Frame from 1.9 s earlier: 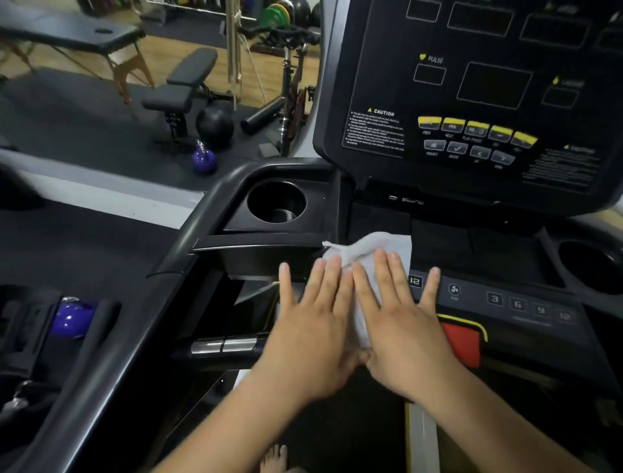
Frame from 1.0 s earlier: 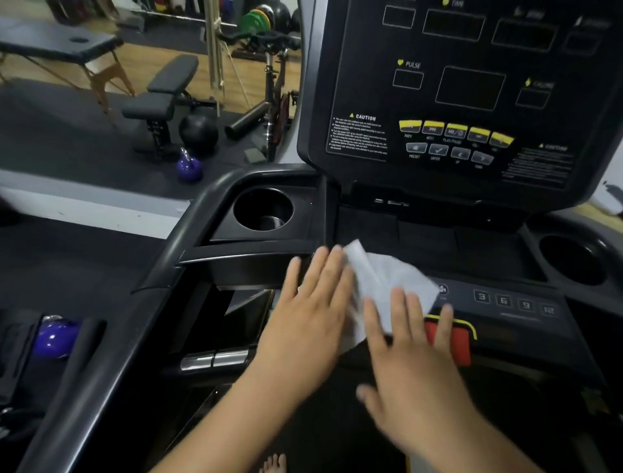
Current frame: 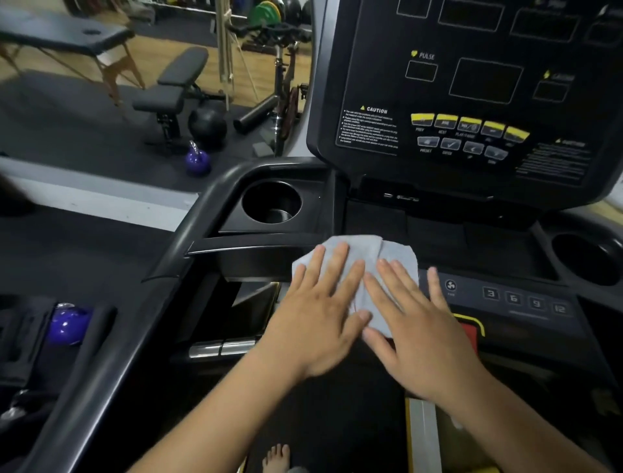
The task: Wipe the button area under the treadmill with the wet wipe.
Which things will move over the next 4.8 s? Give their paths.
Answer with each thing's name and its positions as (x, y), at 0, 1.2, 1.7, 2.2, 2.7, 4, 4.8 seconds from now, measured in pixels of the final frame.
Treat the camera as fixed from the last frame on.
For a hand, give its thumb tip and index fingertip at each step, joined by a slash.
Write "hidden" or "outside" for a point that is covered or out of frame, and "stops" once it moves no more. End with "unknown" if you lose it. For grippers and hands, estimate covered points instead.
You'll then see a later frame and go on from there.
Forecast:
white wet wipe: (358, 278) (393, 280) (417, 293) (407, 294) (373, 287) (419, 289) (515, 296)
left hand: (365, 308)/(357, 258) (389, 318)/(390, 278) (412, 333)/(411, 285) (396, 344)/(397, 299) (374, 338)/(370, 287) (413, 326)/(422, 281) (509, 338)/(516, 289)
right hand: (365, 325)/(372, 276) (403, 335)/(409, 288) (429, 333)/(431, 291) (411, 342)/(420, 287) (383, 331)/(384, 280) (410, 339)/(424, 306) (513, 332)/(522, 293)

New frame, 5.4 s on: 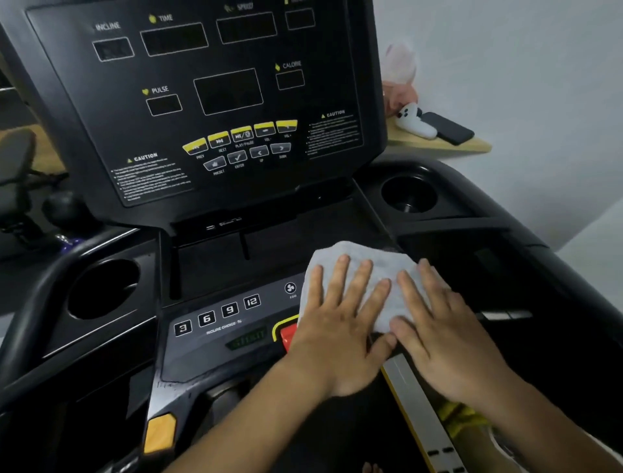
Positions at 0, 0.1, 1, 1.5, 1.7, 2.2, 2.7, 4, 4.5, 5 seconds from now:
white wet wipe: (377, 280) (369, 267) (382, 270) (368, 265) (368, 289) (356, 287) (339, 289) (340, 282) (303, 308) (279, 326)
left hand: (394, 329)/(388, 273) (398, 307)/(399, 258) (410, 354)/(394, 259) (397, 342)/(376, 252) (384, 392)/(377, 292) (365, 388)/(363, 296) (337, 409)/(334, 315) (324, 358)/(337, 295) (305, 405)/(297, 319) (265, 422)/(255, 332)
right hand: (394, 313)/(405, 264) (397, 294)/(410, 249) (391, 345)/(402, 259) (380, 334)/(379, 249) (392, 363)/(385, 276) (390, 363)/(372, 274) (373, 375)/(354, 282) (351, 369)/(355, 282) (349, 403)/(321, 311) (327, 384)/(303, 296)

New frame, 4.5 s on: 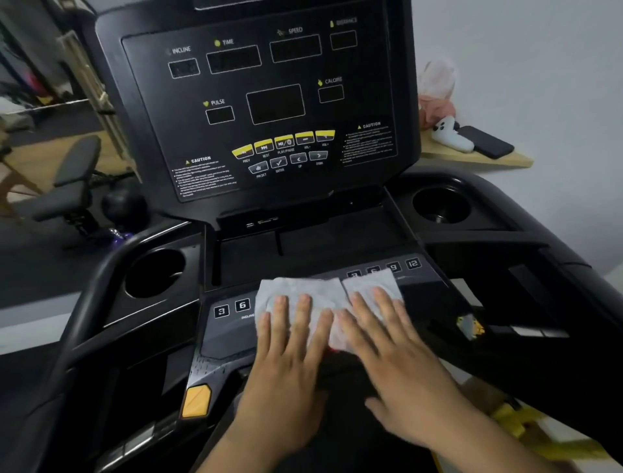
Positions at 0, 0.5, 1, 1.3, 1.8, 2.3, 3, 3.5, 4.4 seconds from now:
white wet wipe: (329, 304) (306, 318) (273, 330) (245, 311) (233, 318) (240, 322) (275, 302) (280, 303) (296, 296)
left hand: (325, 396)/(323, 313) (287, 408)/(284, 322) (259, 437)/(255, 340) (261, 377)/(237, 312) (248, 392)/(238, 323) (250, 401)/(236, 327) (296, 372)/(266, 297) (299, 363)/(266, 294) (308, 361)/(293, 292)
right hand: (368, 400)/(346, 307) (348, 377)/(330, 291) (314, 390)/(296, 301) (270, 398)/(243, 309) (265, 417)/(232, 326) (276, 403)/(242, 318) (282, 376)/(275, 289) (288, 383)/(274, 302) (329, 349)/(299, 277)

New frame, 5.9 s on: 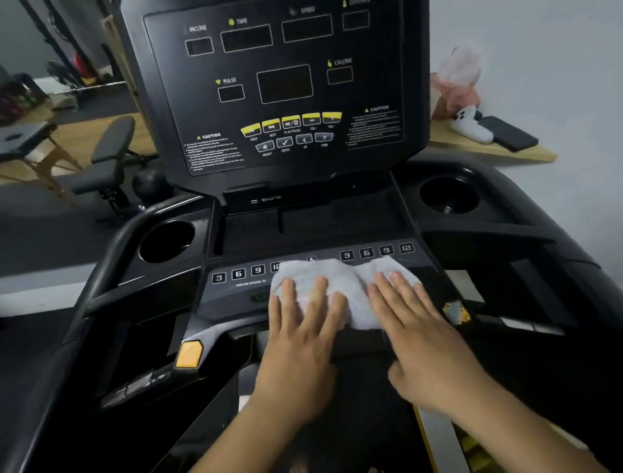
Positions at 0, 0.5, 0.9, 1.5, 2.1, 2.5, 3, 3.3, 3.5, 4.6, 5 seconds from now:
white wet wipe: (348, 291) (373, 293) (299, 303) (259, 286) (375, 259) (253, 250) (246, 254) (241, 217) (240, 209) (253, 219) (246, 208)
left hand: (323, 367)/(330, 302) (328, 357)/(344, 298) (264, 361)/(268, 313) (241, 348)/(238, 297) (369, 299)/(360, 244) (244, 282)/(241, 264) (242, 238)/(237, 243) (237, 203)/(232, 205) (226, 180)/(219, 187) (235, 205)/(239, 199) (226, 199)/(235, 189)
right hand: (393, 349)/(376, 272) (438, 372)/(411, 279) (360, 376)/(333, 290) (298, 350)/(273, 270) (383, 310)/(393, 263) (255, 278)/(274, 239) (269, 256)/(256, 250) (272, 201)/(257, 196) (275, 185)/(258, 183) (255, 192)/(255, 200) (281, 192)/(257, 181)

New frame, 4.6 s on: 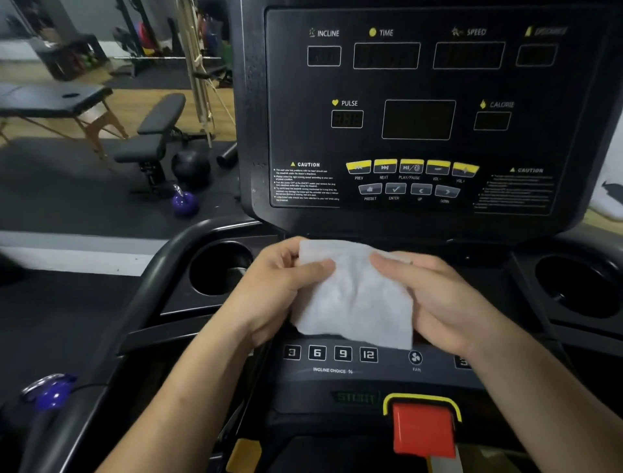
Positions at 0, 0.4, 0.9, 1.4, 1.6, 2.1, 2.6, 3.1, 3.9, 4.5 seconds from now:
white wet wipe: (354, 293) (344, 272) (356, 276) (347, 277) (353, 272) (362, 276) (361, 284) (349, 276) (316, 298) (331, 275)
left hand: (333, 268)/(336, 258) (317, 253)/(332, 242) (324, 240)/(333, 245) (315, 238)/(328, 245) (317, 237)/(336, 237) (339, 280)/(349, 255) (306, 278)/(341, 282) (343, 248)/(363, 266) (289, 288)/(301, 273) (327, 315)/(315, 285)
right hand: (370, 263)/(356, 264) (399, 266)/(369, 243) (389, 270)/(369, 256) (390, 264)/(379, 257) (406, 243)/(384, 240) (391, 283)/(375, 257) (408, 262)/(386, 280) (348, 286)/(340, 264) (317, 302)/(314, 307) (334, 306)/(315, 277)

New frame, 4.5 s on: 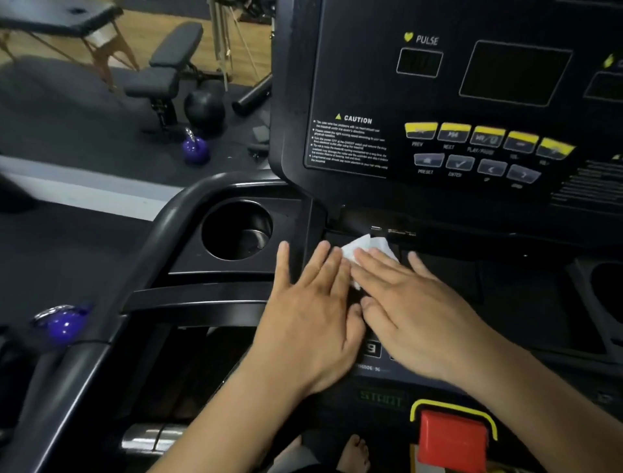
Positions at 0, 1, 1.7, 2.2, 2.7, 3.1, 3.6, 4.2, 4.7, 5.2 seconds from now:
white wet wipe: (366, 257) (354, 251) (351, 248) (355, 265) (383, 277) (387, 252) (387, 257) (420, 288) (377, 285) (522, 311)
left hand: (358, 304)/(343, 265) (352, 290)/(338, 283) (351, 299)/(335, 265) (360, 309)/(357, 284) (395, 314)/(383, 294) (396, 291)/(389, 269) (389, 287)/(392, 278) (444, 336)/(433, 307) (369, 353)/(361, 315) (523, 377)/(508, 309)
right hand: (370, 296)/(346, 256) (371, 300)/(344, 275) (356, 290)/(341, 253) (360, 305)/(346, 277) (392, 314)/(376, 300) (398, 295)/(378, 260) (408, 299)/(385, 288) (447, 325)/(412, 277) (384, 333)/(374, 296) (531, 359)/(501, 301)

